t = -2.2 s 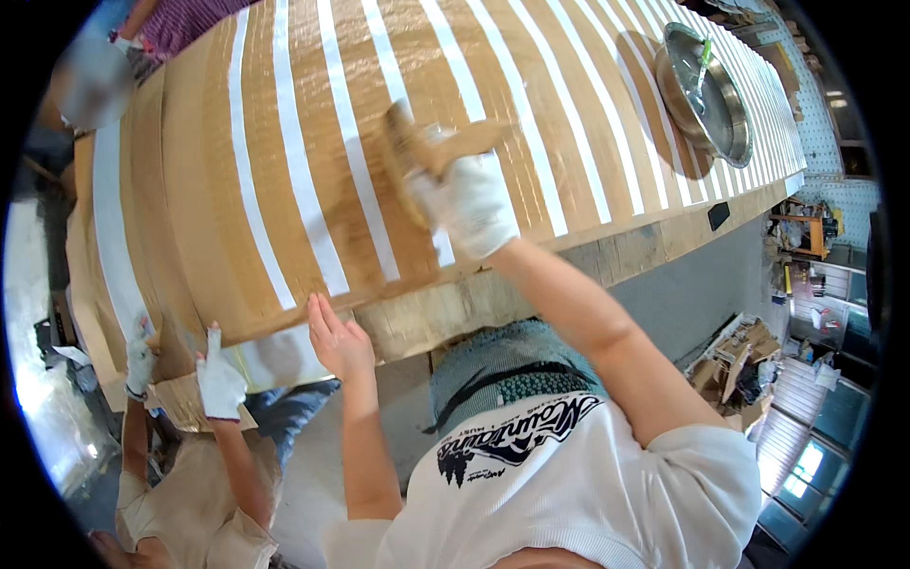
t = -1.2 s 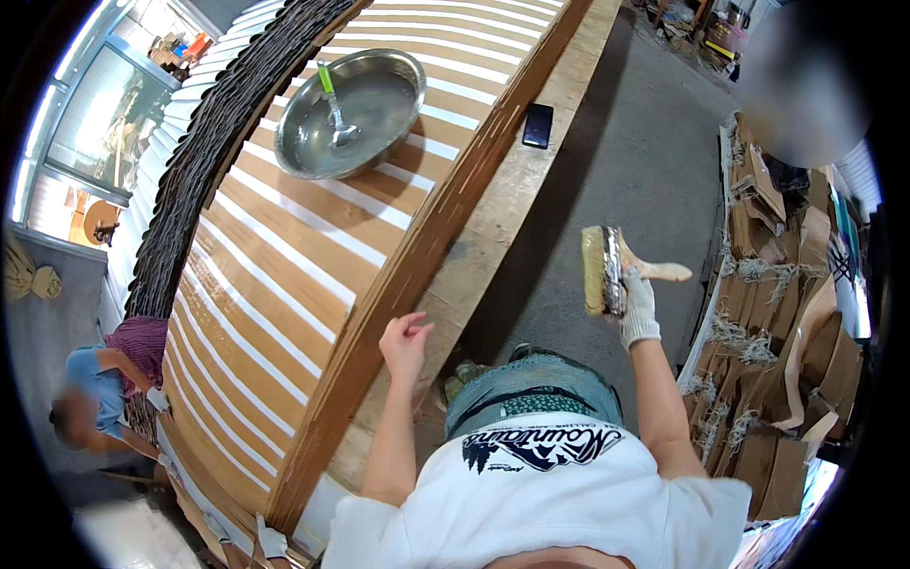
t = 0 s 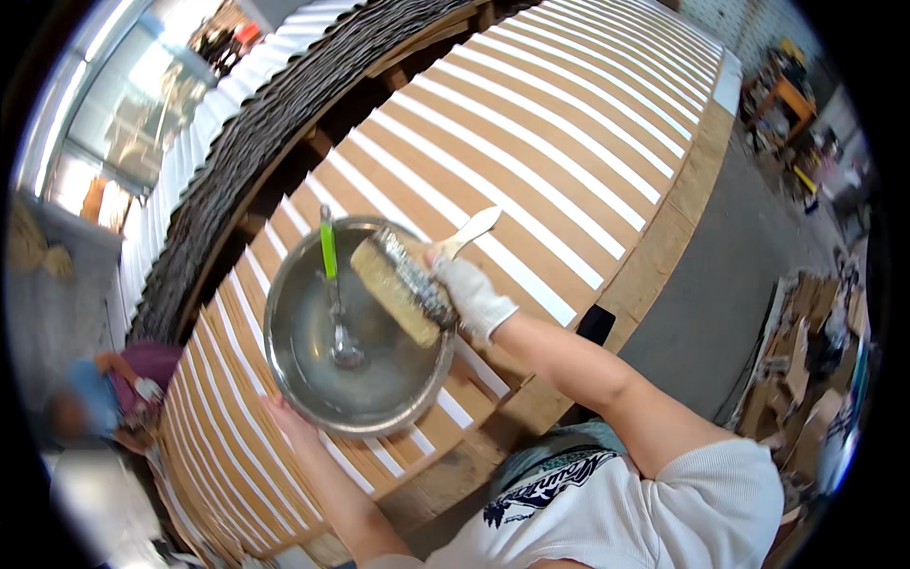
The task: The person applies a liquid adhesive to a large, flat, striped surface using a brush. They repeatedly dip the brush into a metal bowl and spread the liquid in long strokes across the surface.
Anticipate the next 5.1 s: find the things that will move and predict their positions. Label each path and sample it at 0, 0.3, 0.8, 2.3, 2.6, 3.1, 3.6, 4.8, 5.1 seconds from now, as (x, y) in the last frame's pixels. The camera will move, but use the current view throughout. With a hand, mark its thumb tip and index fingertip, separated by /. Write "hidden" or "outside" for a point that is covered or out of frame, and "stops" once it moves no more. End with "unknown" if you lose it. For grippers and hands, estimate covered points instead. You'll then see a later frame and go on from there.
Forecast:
wide brush with wooden handle: (414, 279) (416, 267) (549, 122) (615, 66) (625, 64) (557, 56) (359, 306) (260, 440) (230, 376)
round metal bowl: (360, 327) (359, 324) (492, 188) (590, 86) (583, 75) (597, 70) stops
left hand: (258, 395)/(285, 385) (254, 400)/(281, 390) (328, 313)/(369, 310) (606, 266)/(626, 277) (633, 342)/(650, 367) (644, 508)/(665, 497) outside (342, 536)/(323, 521) (352, 544)/(334, 526)
right hand: (434, 250)/(424, 266) (431, 243)/(419, 255) (563, 102)/(543, 112) (617, 54)/(611, 53) (630, 44)/(628, 49) (556, 44)/(559, 56) (348, 282)/(360, 300) (267, 442)/(263, 428) (236, 377)/(235, 365)

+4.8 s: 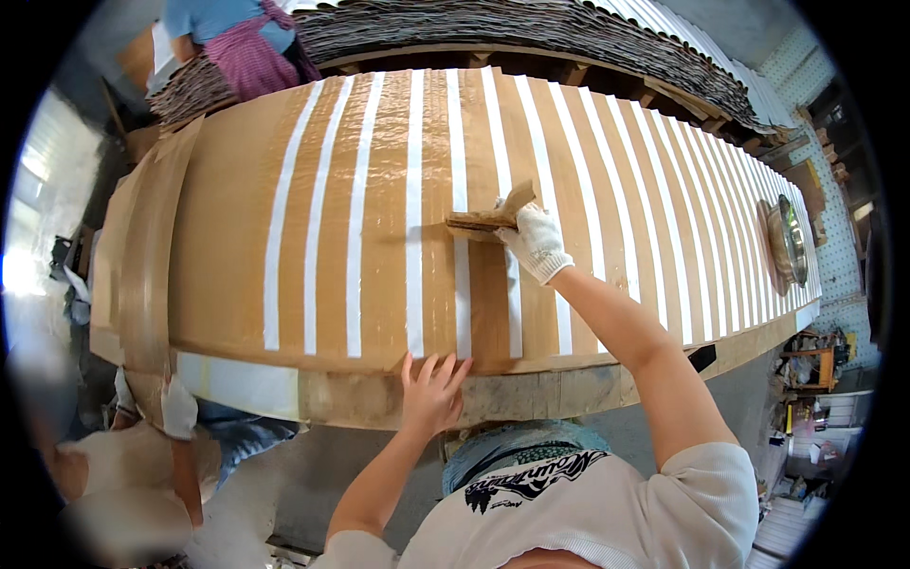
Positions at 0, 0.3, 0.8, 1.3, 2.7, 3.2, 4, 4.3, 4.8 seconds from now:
wide brush with wooden handle: (488, 219) (487, 137) (474, 75) (513, 307) (540, 285) (513, 86) (559, 339) (565, 292) (573, 335)
left hand: (457, 394)/(469, 362) (452, 411)/(471, 376) (450, 424)/(467, 398) (450, 403)/(472, 369) (480, 360)/(411, 351) (479, 389)/(408, 379) (476, 358)/(407, 347) (479, 355)/(409, 345) (483, 354)/(412, 347)
right hand: (504, 228)/(514, 213) (499, 145)/(510, 136) (483, 86)/(493, 77) (528, 294)/(512, 279) (559, 285)/(556, 269) (521, 92)/(526, 81) (573, 328)/(564, 314) (575, 300)/(573, 287) (587, 333)/(587, 316)

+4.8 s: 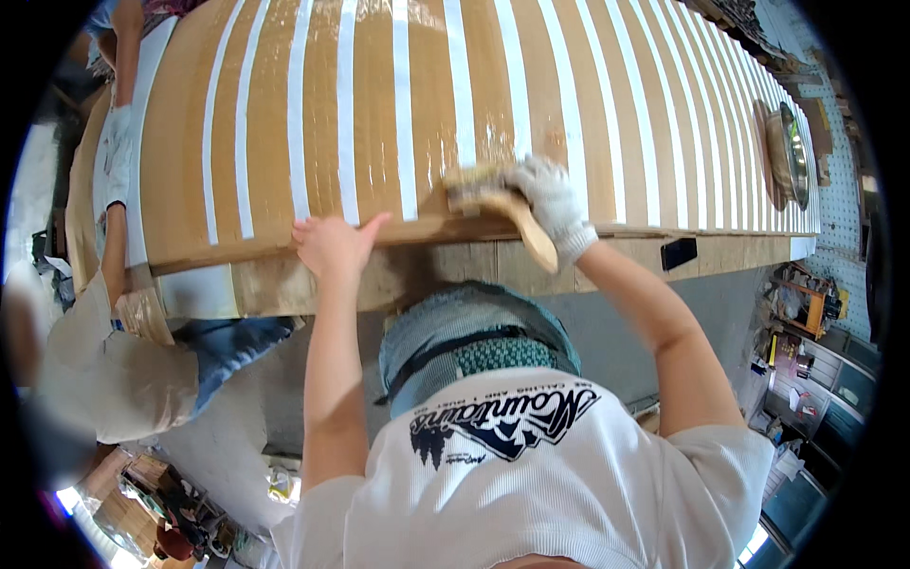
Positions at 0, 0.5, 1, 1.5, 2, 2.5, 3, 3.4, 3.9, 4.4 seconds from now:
wide brush with wooden handle: (491, 195) (472, 1) outside outside outside outside outside outside outside (613, 29)
left hand: (386, 221)/(314, 222) (387, 239)/(307, 238) (389, 252)/(310, 254) (392, 245)/(316, 247) (397, 249)/(322, 248) (403, 250)/(333, 255) (398, 244)/(321, 247) (405, 247)/(318, 247) (404, 246)/(319, 239) (398, 235)/(316, 235)
right hand: (509, 193)/(508, 172) (485, 9)/outside outside outside outside outside outside outside outside (606, 10)/(622, 17)

